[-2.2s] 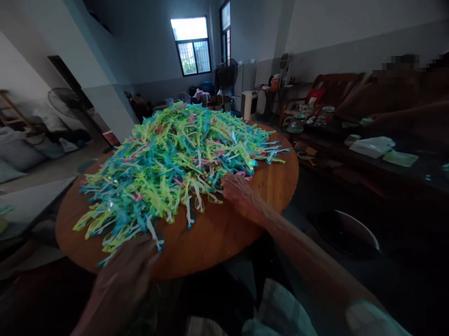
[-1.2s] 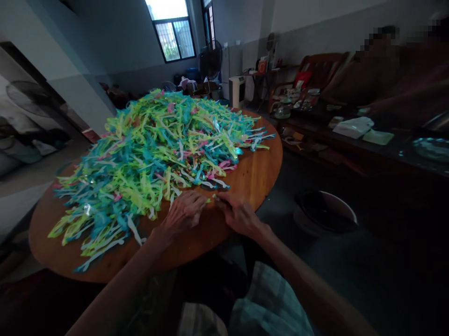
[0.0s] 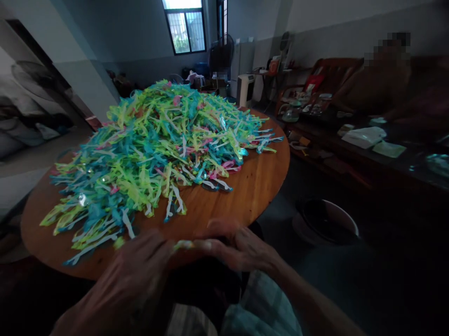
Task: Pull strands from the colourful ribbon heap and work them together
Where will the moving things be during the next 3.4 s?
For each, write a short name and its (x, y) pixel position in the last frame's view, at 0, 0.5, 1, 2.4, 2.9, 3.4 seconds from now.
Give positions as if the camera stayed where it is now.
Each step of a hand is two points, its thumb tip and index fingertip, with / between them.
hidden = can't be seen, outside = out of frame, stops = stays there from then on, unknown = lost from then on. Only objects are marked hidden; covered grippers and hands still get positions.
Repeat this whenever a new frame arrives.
blue and white strand: (222, 184) (217, 183) (215, 208) (205, 218) (201, 223) (205, 220)
right hand: (205, 236)/(204, 240) (236, 202)/(223, 192) (227, 216)/(217, 213) (210, 187)/(207, 189) (223, 213)/(220, 201) (221, 224)/(212, 211)

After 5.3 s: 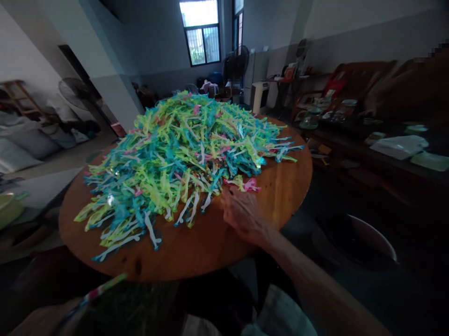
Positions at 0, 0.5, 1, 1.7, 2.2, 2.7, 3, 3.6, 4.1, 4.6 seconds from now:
green and white strand: (192, 209) (192, 209) (192, 209) (201, 217) (215, 210) (222, 217) (225, 219) (225, 223) (223, 225) (221, 223)

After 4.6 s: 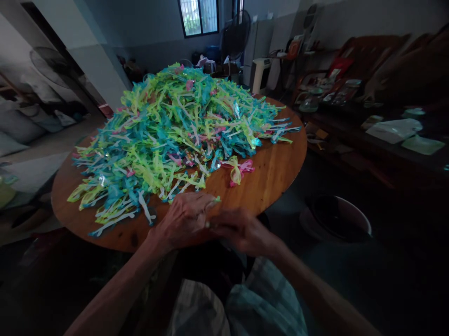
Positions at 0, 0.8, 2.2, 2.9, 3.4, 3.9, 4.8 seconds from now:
green and white strand: (213, 201) (216, 206) (219, 212) (223, 209) (149, 232) hidden hidden
yellow-green plastic strand: hidden hidden hidden (192, 180) (192, 180) (193, 178) (210, 201)
left hand: (208, 203)/(216, 206) (212, 210)/(214, 215) (212, 213)/(212, 224) (207, 214)/(212, 221) (147, 245)/(160, 230) (159, 223)/(165, 209) (202, 206)/(200, 203)
right hand: (218, 224)/(210, 227) (225, 213)/(220, 206) (228, 219)/(219, 215) (231, 213)/(234, 222) (203, 197)/(204, 198) (214, 191)/(208, 189) unknown

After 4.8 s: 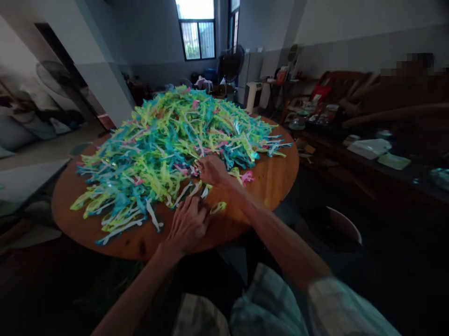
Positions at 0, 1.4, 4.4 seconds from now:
left hand: (209, 213)/(206, 211) (223, 213)/(220, 220) (200, 169)/(201, 167)

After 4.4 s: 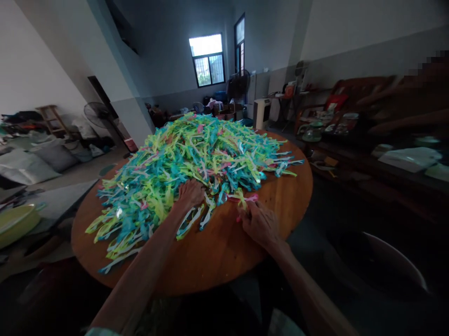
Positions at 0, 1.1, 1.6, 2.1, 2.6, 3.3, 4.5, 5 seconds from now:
yellow and white looped strand: (241, 197) (240, 204) (230, 199) (218, 221) (221, 214) (234, 230) hidden hidden
pink plastic strand: (251, 199) (251, 199) (251, 199) (251, 199) (251, 199) (251, 199) (243, 203) (236, 202)
left hand: (203, 191)/(205, 189) (233, 213)/(249, 208) (227, 211)/(235, 210) (218, 234)/(216, 224) (219, 223)/(220, 227) (231, 238)/(229, 245) unknown
right hand: (241, 209)/(244, 205) (261, 231)/(254, 231) (258, 232)/(254, 231) (252, 235)/(250, 238) (246, 228)/(240, 231) (244, 230)/(241, 236) (236, 211)/(244, 212) (238, 218)/(238, 221)

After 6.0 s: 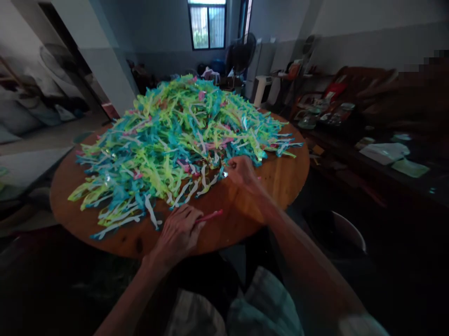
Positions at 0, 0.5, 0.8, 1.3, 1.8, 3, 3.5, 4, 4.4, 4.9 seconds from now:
pink plastic strand: (210, 216) (214, 210) (217, 211) (220, 215) (218, 216) hidden hidden hidden hidden hidden
pink and white strand: (247, 180) (247, 180) (247, 180) (247, 180) (247, 180) (236, 182) (224, 191) (207, 186) (207, 184) (211, 200)
left hand: (202, 223)/(204, 224) (213, 212)/(209, 217) (212, 216)/(214, 219) (216, 219)/(219, 219) (214, 220)/(216, 221) unknown
right hand: (224, 169)/(225, 175) (233, 200)/(233, 201) (232, 213)/(227, 211) (229, 217)/(219, 211) (229, 219)/(219, 216) (252, 193)/(246, 188) (234, 186)/(229, 190) (210, 170)/(215, 165) (210, 168)/(207, 166) (240, 211)/(237, 211)

